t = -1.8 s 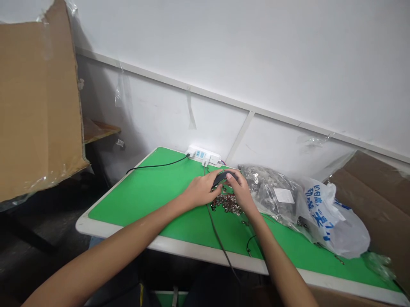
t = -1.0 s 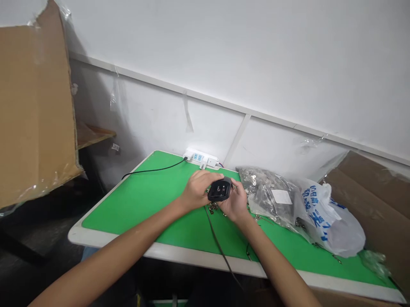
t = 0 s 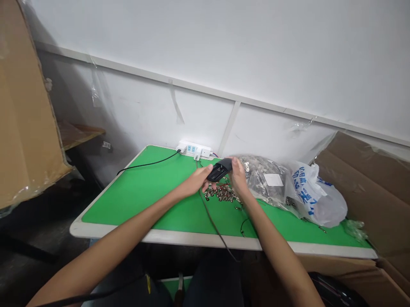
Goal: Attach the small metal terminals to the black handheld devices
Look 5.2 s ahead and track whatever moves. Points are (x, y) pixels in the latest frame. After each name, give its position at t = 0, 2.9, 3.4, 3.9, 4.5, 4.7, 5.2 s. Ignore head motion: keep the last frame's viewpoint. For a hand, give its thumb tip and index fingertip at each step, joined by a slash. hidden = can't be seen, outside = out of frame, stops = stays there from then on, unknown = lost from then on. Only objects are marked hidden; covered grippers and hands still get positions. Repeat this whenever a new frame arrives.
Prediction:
black handheld device shell: hidden hidden hidden hidden (206, 156) (206, 163) (214, 164)

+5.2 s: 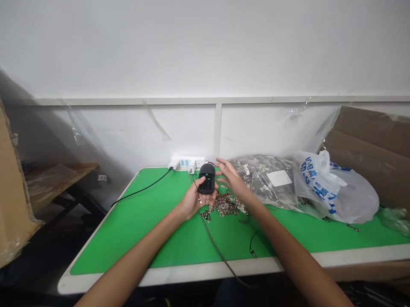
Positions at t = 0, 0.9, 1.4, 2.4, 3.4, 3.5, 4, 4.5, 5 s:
black handheld device shell: (206, 178) (191, 168) (197, 173) (199, 173) (200, 173) (199, 174) (200, 177) (202, 179) (204, 179)
small metal terminal: hidden (202, 199) (204, 180) (201, 186) (200, 189) (200, 187) (200, 189) (199, 192) hidden
left hand: (206, 177)/(216, 188) (194, 173)/(198, 169) (196, 180)/(202, 177) (202, 186)/(204, 179) (202, 189)/(204, 181) (202, 188)/(204, 179) (199, 187)/(201, 182) (200, 188)/(201, 182) (200, 192)/(203, 180)
right hand: (219, 164)/(215, 160) (205, 201)/(203, 199) (206, 183)/(205, 180) (204, 190)/(202, 187) (203, 190)/(202, 193) (204, 190)/(202, 185) (206, 194)/(200, 195) (206, 196)/(198, 199) (202, 197)/(198, 198)

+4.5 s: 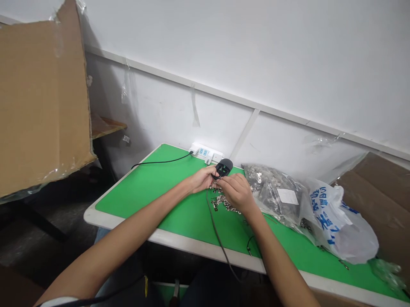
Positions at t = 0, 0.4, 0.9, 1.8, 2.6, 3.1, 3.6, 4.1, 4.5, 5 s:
black handheld device shell: (223, 169) (223, 170) (218, 161) (214, 192) (213, 195) (212, 195) (212, 197) (212, 195) (212, 195) (222, 169)
left hand: (218, 176)/(220, 171) (217, 180)/(221, 171) (216, 168)/(211, 149) (224, 171)/(223, 172) (225, 175)/(221, 177) (226, 175)/(222, 180) (224, 173)/(220, 180) (223, 171)/(223, 176) (221, 173)/(222, 177) (214, 159)/(216, 158)
right hand: (222, 185)/(214, 185) (218, 185)/(214, 184) (239, 172)/(239, 167) (223, 186)/(218, 175) (222, 185)/(218, 181) (222, 184)/(218, 183) (223, 183)/(217, 182) (222, 181)/(215, 179) (221, 183)/(214, 180) (232, 174)/(235, 166)

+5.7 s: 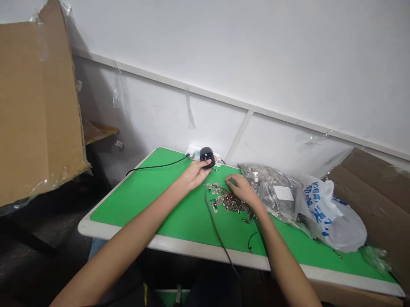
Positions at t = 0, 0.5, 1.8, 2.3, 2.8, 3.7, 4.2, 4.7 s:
black handheld device shell: (207, 158) (215, 159) (210, 160) (215, 166) (209, 162) (212, 164) (216, 167) (219, 170)
thin wire with metal terminals: hidden hidden hidden (219, 187) (223, 179) (226, 168) (224, 172) (224, 175)
left hand: (211, 162)/(210, 153) (223, 171)/(219, 158) (217, 166)/(214, 159) (221, 170)/(218, 164) (220, 163)/(211, 163) (211, 157)/(221, 167) (213, 161)/(222, 170) (218, 166)/(223, 173)
right hand: (228, 182)/(225, 182) (232, 179)/(232, 186) (228, 184)/(231, 189) (219, 187)/(219, 188) (225, 180)/(225, 182) (229, 174)/(226, 171) (226, 177)/(223, 173) (226, 178)/(222, 179)

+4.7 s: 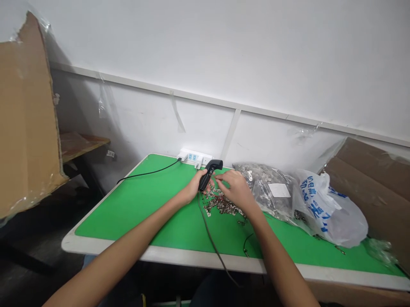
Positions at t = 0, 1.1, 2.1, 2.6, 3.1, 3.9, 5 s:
left hand: (208, 169)/(215, 176) (214, 177)/(216, 177) (214, 175)/(217, 173) (207, 170)/(214, 173) (207, 170)/(213, 175) (207, 171)/(217, 172) (203, 165)/(220, 173)
right hand: (217, 181)/(213, 181) (216, 181)/(217, 188) (215, 182)/(217, 190) (214, 183)/(215, 187) (214, 182)/(215, 188) (215, 184)/(213, 187) (219, 179)/(216, 182)

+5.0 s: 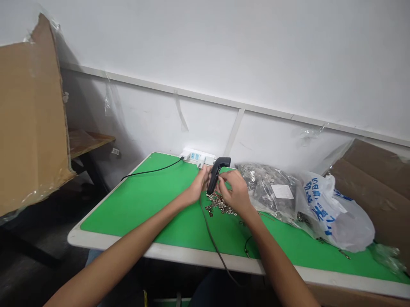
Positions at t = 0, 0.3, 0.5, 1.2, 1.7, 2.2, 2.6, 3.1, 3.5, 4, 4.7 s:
black handheld device shell: (217, 173) (226, 170) (222, 173) (214, 181) (213, 183) (213, 184) (212, 183) (211, 181) (212, 184) (210, 187) (207, 181)
thin wire with metal terminals: (219, 177) (236, 195) (234, 198) (231, 187) (230, 189) (230, 192) (228, 194) (228, 192) (228, 195) (227, 198) (224, 196)
left hand: (206, 163)/(223, 173) (219, 180)/(218, 159) (220, 183)/(218, 162) (218, 188)/(217, 173) (219, 191)/(215, 177) (218, 192)/(217, 178) (217, 193)/(217, 177) (217, 192)/(215, 176) (217, 193)/(216, 178) (217, 197)/(215, 180) (214, 194)/(213, 177)
right hand: (221, 179)/(218, 181) (228, 171)/(227, 171) (221, 176)/(222, 172) (212, 184)/(212, 177) (212, 183)/(210, 178) (210, 188)/(212, 180) (210, 186)/(210, 181) (208, 187)/(209, 179) (209, 186)/(210, 181) (209, 187)/(210, 184) (209, 184)/(209, 185)

